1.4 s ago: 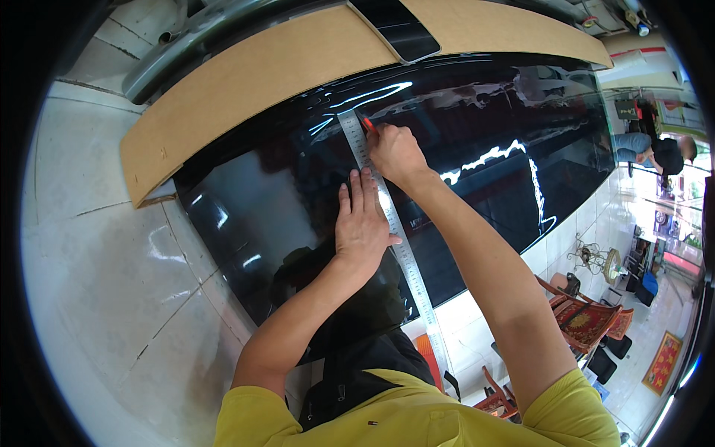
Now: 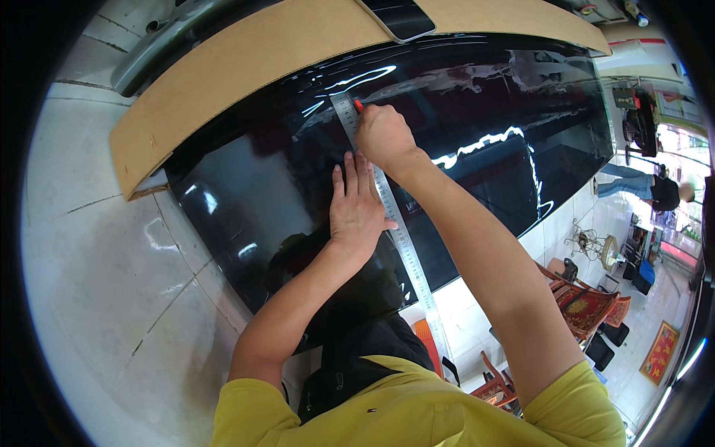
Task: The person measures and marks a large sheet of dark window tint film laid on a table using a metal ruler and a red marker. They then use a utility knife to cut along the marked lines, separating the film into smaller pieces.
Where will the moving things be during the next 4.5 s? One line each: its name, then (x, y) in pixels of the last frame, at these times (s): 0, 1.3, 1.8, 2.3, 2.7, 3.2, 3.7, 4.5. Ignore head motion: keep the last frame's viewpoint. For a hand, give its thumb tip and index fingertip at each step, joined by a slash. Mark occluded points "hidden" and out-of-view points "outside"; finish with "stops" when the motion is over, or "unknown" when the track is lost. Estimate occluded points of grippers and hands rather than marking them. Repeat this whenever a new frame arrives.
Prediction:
long metal ruler: (395, 223) (396, 227) (395, 227) (392, 238) (392, 240) (499, 252) (578, 236) (573, 180)
red utility knife: (359, 106) (364, 117) (416, 256) (432, 314) (417, 305) (495, 343) (545, 309) (559, 237)
dark window tint film sheet: (408, 184) (408, 184) (408, 184) (408, 184) (408, 184) (408, 184) (445, 161) (471, 176)
left hand: (390, 222)/(365, 165) (388, 222)/(364, 163) (385, 220)/(361, 161) (382, 217)/(355, 155) (375, 213)/(351, 153) (423, 305)/(408, 289) (421, 275)/(409, 267) (434, 299)/(430, 298)
right hand: (362, 125)/(366, 128) (367, 138)/(376, 141) (419, 270)/(423, 272) (436, 327)/(438, 324) (415, 316)/(426, 306) (492, 343)/(498, 334) (538, 312)/(540, 306) (552, 236)/(552, 236)

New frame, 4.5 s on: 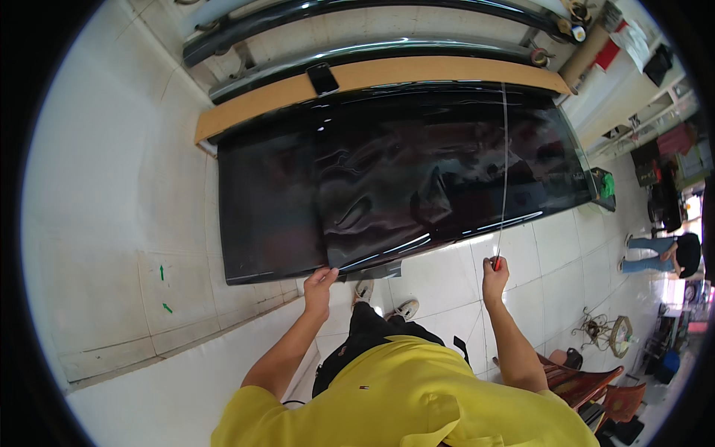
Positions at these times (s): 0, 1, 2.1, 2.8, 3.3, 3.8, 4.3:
long metal ruler: (503, 201) (474, 184) (516, 207) (503, 215) (489, 203) (495, 182) (493, 182)
red utility knife: (496, 263) (463, 251) (471, 277) (469, 275) (466, 262) (477, 255) (478, 253)
dark window tint film sheet: (380, 184) (386, 175) (395, 180) (384, 202) (375, 198) (350, 203) (357, 198)
left hand: (335, 271)/(335, 273) (285, 175)/(283, 159) (271, 123)/(269, 106) (277, 163)/(272, 146) (293, 288)/(291, 286) (232, 288)/(223, 281) (223, 295)/(219, 287)
right hand: (487, 260)/(488, 262) (452, 250)/(454, 248) (453, 273)/(461, 272) (453, 272)/(458, 272) (451, 261)/(455, 261) (463, 255)/(467, 255) (464, 254)/(468, 254)

